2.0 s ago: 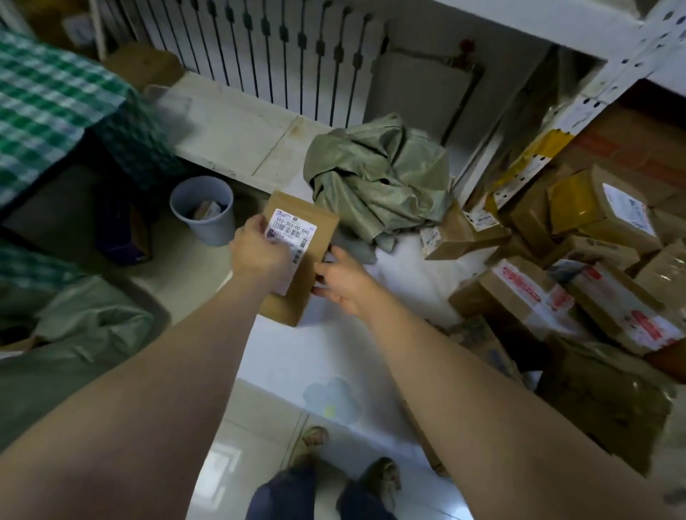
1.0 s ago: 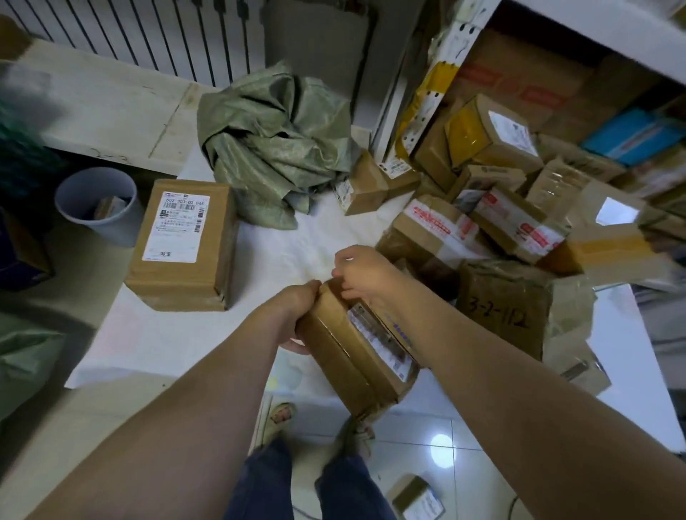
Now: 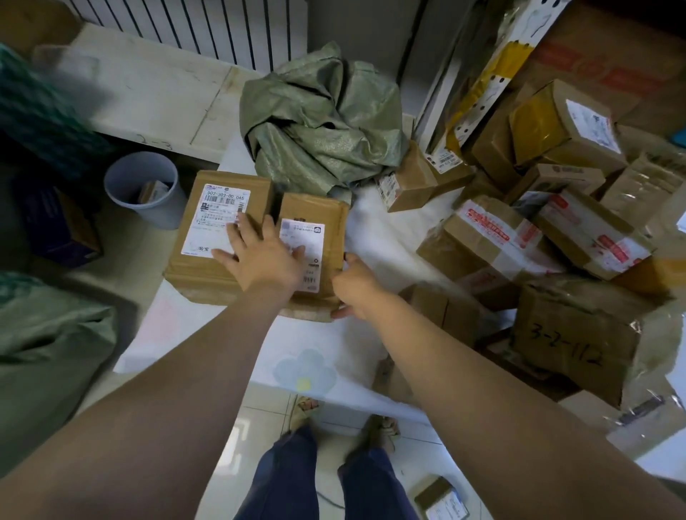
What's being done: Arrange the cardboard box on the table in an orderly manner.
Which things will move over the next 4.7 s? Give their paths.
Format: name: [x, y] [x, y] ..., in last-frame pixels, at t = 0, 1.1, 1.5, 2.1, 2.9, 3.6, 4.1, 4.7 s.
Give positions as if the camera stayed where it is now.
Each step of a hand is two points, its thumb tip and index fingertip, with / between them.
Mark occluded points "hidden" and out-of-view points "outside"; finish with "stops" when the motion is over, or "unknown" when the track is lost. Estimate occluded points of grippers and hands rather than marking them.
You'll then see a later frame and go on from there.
worn taped cardboard box: [308, 255] [295, 249] stops
cardboard box with blue-marked label: [431, 327] [442, 290] [427, 265] [384, 285] [374, 269] [369, 275] stops
small cardboard box with large label: [406, 182] [406, 182] [406, 182] [406, 182] [406, 182] [407, 170] [402, 192] [393, 193]
left hand: [300, 244]/[265, 213] [379, 216]/[365, 248] [348, 224]/[343, 246] [346, 270]/[340, 230] [319, 214]/[277, 205] [366, 182]/[380, 161] [359, 192]/[369, 158] [368, 183]/[373, 177]
right hand: [333, 273]/[334, 261] [483, 235]/[477, 238] [451, 243]/[439, 254] [394, 281]/[392, 291] [382, 250]/[381, 260] [389, 193]/[422, 177] [404, 206]/[401, 208] [407, 204]/[401, 206]

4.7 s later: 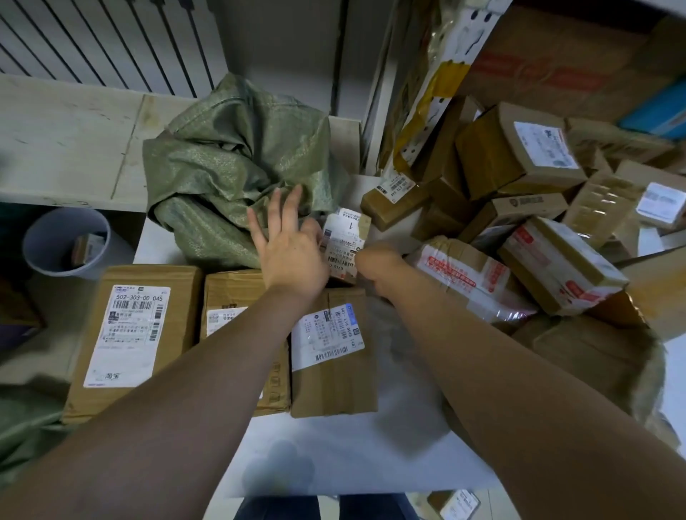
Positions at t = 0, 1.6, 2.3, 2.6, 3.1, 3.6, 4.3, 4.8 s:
tiny cardboard box: [393, 197] [364, 184] stops
cardboard box marked 3-2-112: [595, 359] [595, 359] [595, 359] [595, 359] [595, 359] [537, 371] [508, 360] [441, 375]
left hand: [311, 249]/[316, 239] [327, 224]/[329, 192] [327, 225]/[330, 191] [353, 230]/[351, 182] [440, 268]/[439, 249] [523, 316]/[483, 311] [464, 395]/[412, 345] [367, 398]/[411, 435]
right hand: [362, 257]/[355, 260] [378, 200]/[382, 201] [365, 203]/[367, 197] [392, 208]/[386, 199] [504, 244]/[491, 255] outside outside/[623, 356] [617, 372]/[536, 372]

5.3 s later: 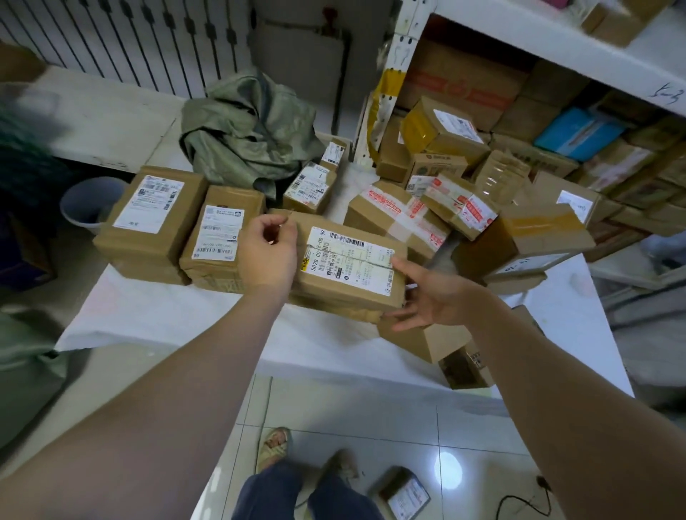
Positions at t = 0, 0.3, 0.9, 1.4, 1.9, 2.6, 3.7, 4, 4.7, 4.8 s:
cardboard box marked 3-2-112: [338, 263] [272, 280] [163, 300] [161, 316] stops
smooth flat cardboard box: [423, 335] [423, 335] [423, 335] [423, 335] [420, 320] [329, 344] [249, 327] stops
red-and-white taped box marked 1817: [397, 220] [397, 220] [397, 220] [397, 220] [397, 220] [397, 220] [393, 227] [393, 228] [378, 256] [372, 254]
left hand: [291, 219]/[287, 217] [206, 238]/[207, 236] [173, 283]/[156, 274] [257, 290]/[229, 248] [366, 314]/[353, 294] [298, 309]/[284, 299] [359, 237]/[338, 217] [406, 217]/[371, 192] [359, 237]/[352, 223] [356, 242]/[347, 221]
right hand: [390, 265]/[387, 274] [315, 287]/[313, 292] [218, 301]/[218, 309] [303, 290]/[299, 287] [445, 304]/[477, 305] [360, 333]/[369, 312] [437, 236]/[451, 238] [425, 246]/[436, 230] [412, 250]/[412, 258] [406, 253]/[408, 255]

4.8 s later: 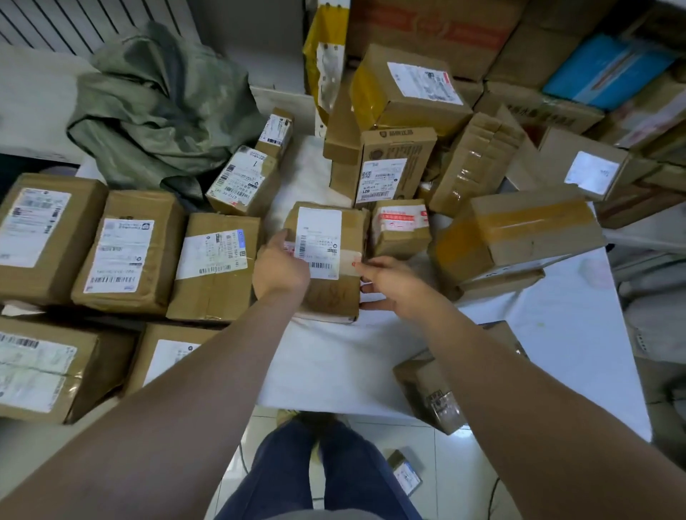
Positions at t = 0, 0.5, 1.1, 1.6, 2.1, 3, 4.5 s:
red-and-white taped box marked 1817: [324, 259] [310, 257] stops
cardboard box with dark strip and clear tape: [445, 386] [445, 386] [442, 408] [445, 415] [350, 370] [316, 359] [316, 359]
narrow box with red-and-white tape: [400, 227] [400, 227] [400, 227] [400, 227] [400, 227] [401, 235] [410, 294]
left hand: [289, 256]/[280, 227] [330, 262]/[305, 230] [402, 372]/[406, 377] [439, 350]/[438, 389] [338, 336]/[280, 333] [355, 240]/[345, 213] [382, 276]/[362, 263]
right hand: [354, 265]/[361, 265] [407, 271]/[399, 264] [474, 317]/[471, 349] [464, 345]/[456, 357] [401, 376]/[389, 357] [399, 261]/[410, 231] [405, 263]/[418, 265]

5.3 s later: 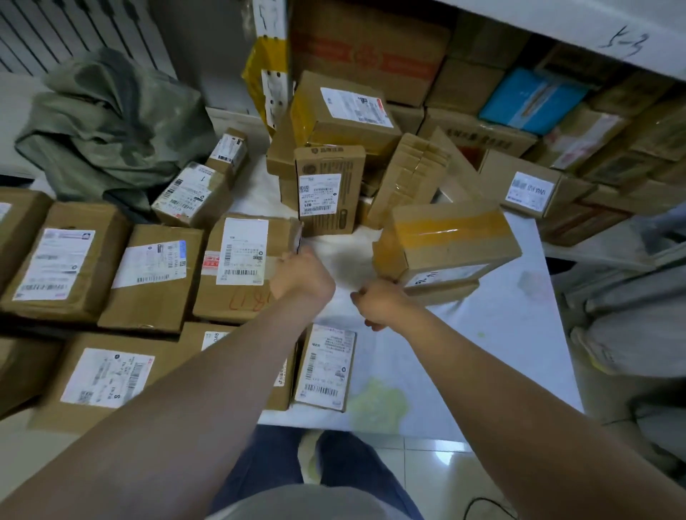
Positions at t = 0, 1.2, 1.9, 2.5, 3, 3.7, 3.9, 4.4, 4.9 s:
flat printed cardboard box: [328, 190] [339, 201] [328, 277] stops
yellow-taped box marked 14-70: [447, 244] [447, 244] [447, 244] [439, 255] [465, 292] [451, 366] [447, 368] [408, 373] [406, 377]
left hand: [319, 271]/[305, 250] [306, 164]/[308, 167] [306, 231]/[308, 203] [366, 211]/[367, 223] [415, 258]/[416, 293] [419, 329]/[411, 335] [429, 330]/[401, 353] [382, 359]/[373, 357] [399, 304]/[371, 277]
right hand: [350, 293]/[359, 310] [348, 166]/[377, 137] [346, 242]/[349, 227] [454, 182]/[460, 170] [564, 239]/[540, 260] [505, 310]/[493, 332] [484, 318]/[477, 340] [431, 350]/[436, 360] [475, 298]/[473, 301]

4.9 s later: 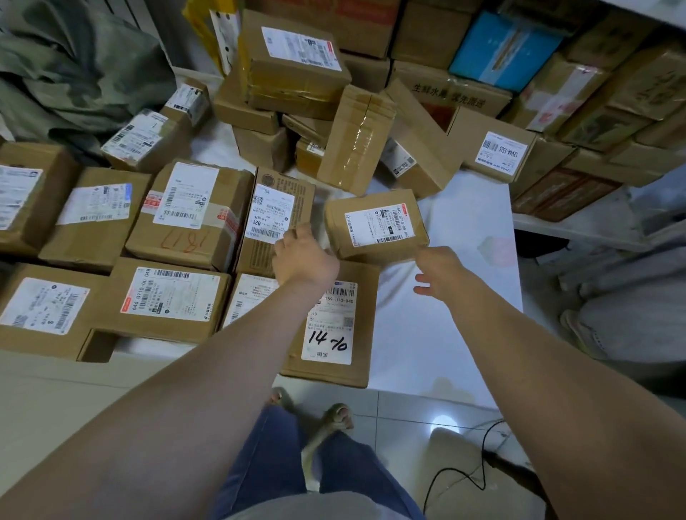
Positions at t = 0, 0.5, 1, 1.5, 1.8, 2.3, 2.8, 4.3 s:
cardboard box with red-cornered label: [376, 226] [391, 224] [443, 267] [416, 329] [409, 331] stops
slim box with clear tape and yellow-cornered label: [356, 139] [356, 139] [356, 139] [356, 139] [356, 139] [376, 187] [352, 217] [343, 198]
long cardboard box with side label: [416, 139] [416, 139] [416, 139] [416, 139] [416, 139] [416, 139] [416, 139] [428, 164]
left hand: [328, 249]/[305, 222] [360, 211]/[345, 201] [440, 232]/[411, 248] [388, 291]/[372, 278] [399, 227]/[365, 212] [331, 152]/[342, 180] [337, 205]/[333, 197] [432, 153]/[421, 151]
right hand: [414, 250]/[416, 255] [426, 235]/[429, 246] [485, 244]/[485, 252] [448, 286]/[448, 289] [448, 244]/[448, 247] [421, 156]/[402, 175] [367, 214]/[361, 219] [457, 160]/[442, 186]

